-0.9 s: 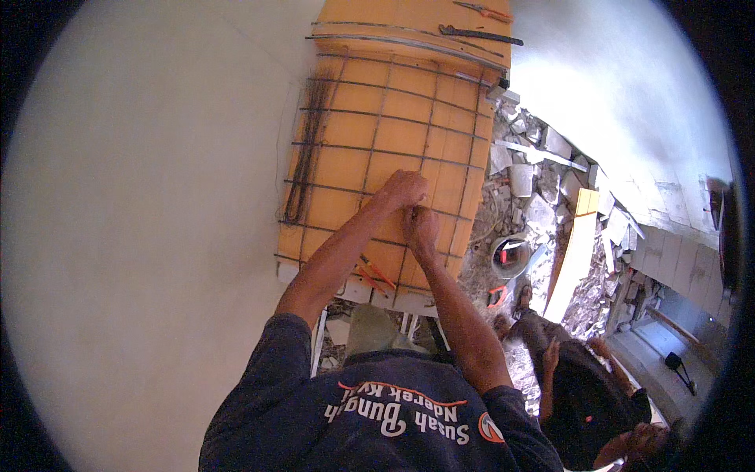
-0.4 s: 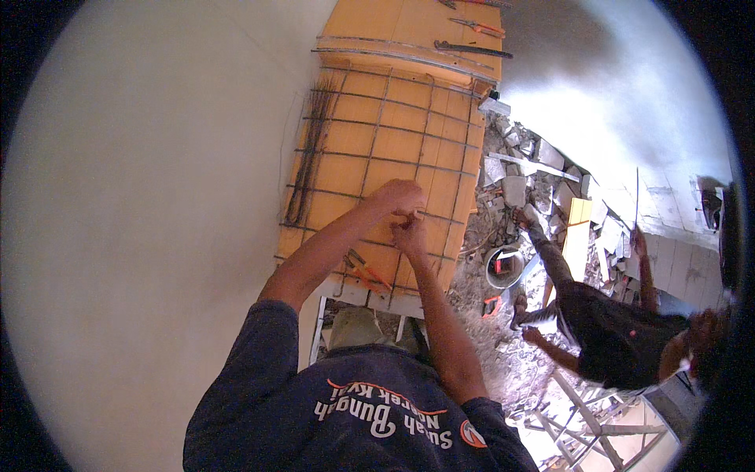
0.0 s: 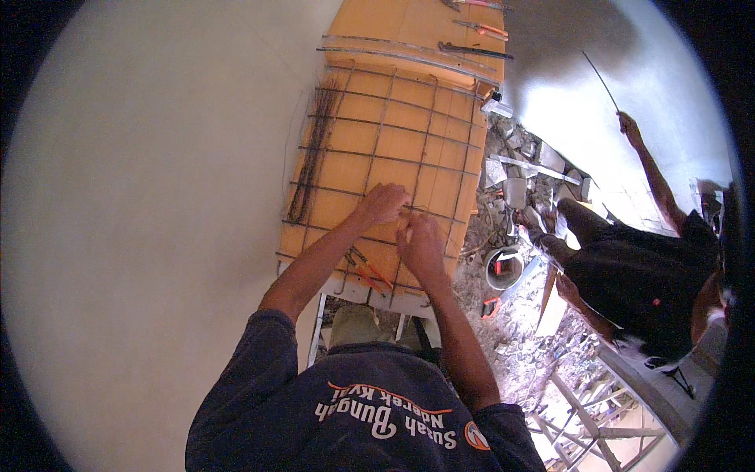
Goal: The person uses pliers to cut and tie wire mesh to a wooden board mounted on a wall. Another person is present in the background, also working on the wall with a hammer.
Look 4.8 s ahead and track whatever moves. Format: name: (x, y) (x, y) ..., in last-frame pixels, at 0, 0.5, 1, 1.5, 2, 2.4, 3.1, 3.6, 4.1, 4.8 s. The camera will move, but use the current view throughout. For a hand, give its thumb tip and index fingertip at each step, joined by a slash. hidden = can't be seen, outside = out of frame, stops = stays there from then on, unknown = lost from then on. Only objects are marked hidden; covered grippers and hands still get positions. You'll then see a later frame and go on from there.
orange-handled cutting pincers: (367, 269) (367, 269) (367, 269) (352, 257) (334, 259) (442, 280) (493, 287) (471, 212) (462, 187) (440, 197)
left hand: (404, 211)/(404, 205) (408, 206)/(408, 202) (421, 196)/(415, 192) (302, 268)/(303, 262) (287, 279)/(294, 276) (364, 236)/(376, 236) (411, 205)/(422, 204) (417, 214)/(424, 217) (413, 220)/(416, 227) (419, 220)/(425, 219)
right hand: (405, 228)/(413, 210) (428, 242)/(428, 232) (379, 235)/(374, 228) (355, 273)/(359, 257) (333, 278)/(344, 258) (433, 300)/(440, 286) (486, 300)/(491, 294) (480, 222)/(476, 214) (474, 198)/(461, 190) (454, 207)/(446, 200)

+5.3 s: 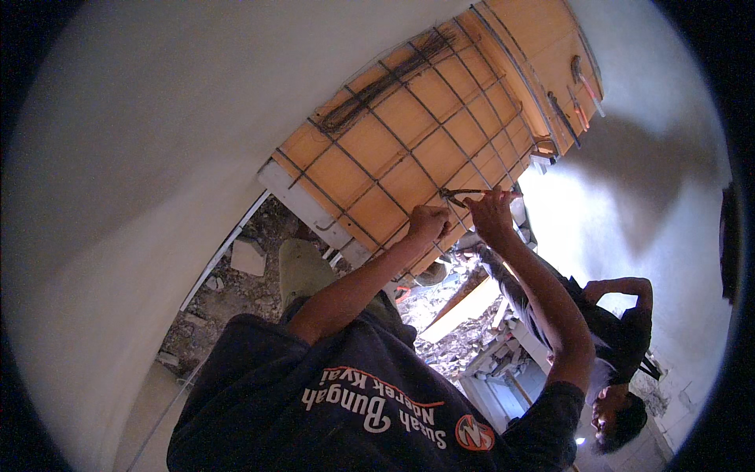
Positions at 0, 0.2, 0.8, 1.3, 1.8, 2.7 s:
orange-handled cutting pincers: (470, 198) (470, 200) (469, 197) (462, 207) (463, 216) (461, 209)
left hand: (450, 212)/(450, 219) (444, 216)/(446, 224) (443, 210)/(442, 218) (431, 193)/(431, 202) (429, 195)/(418, 193) (428, 202)/(425, 200)
right hand: (475, 210)/(472, 202) (482, 213)/(473, 202) (480, 207)/(478, 197) (464, 212)/(477, 218) (460, 223)/(463, 227) (465, 229)/(470, 230)

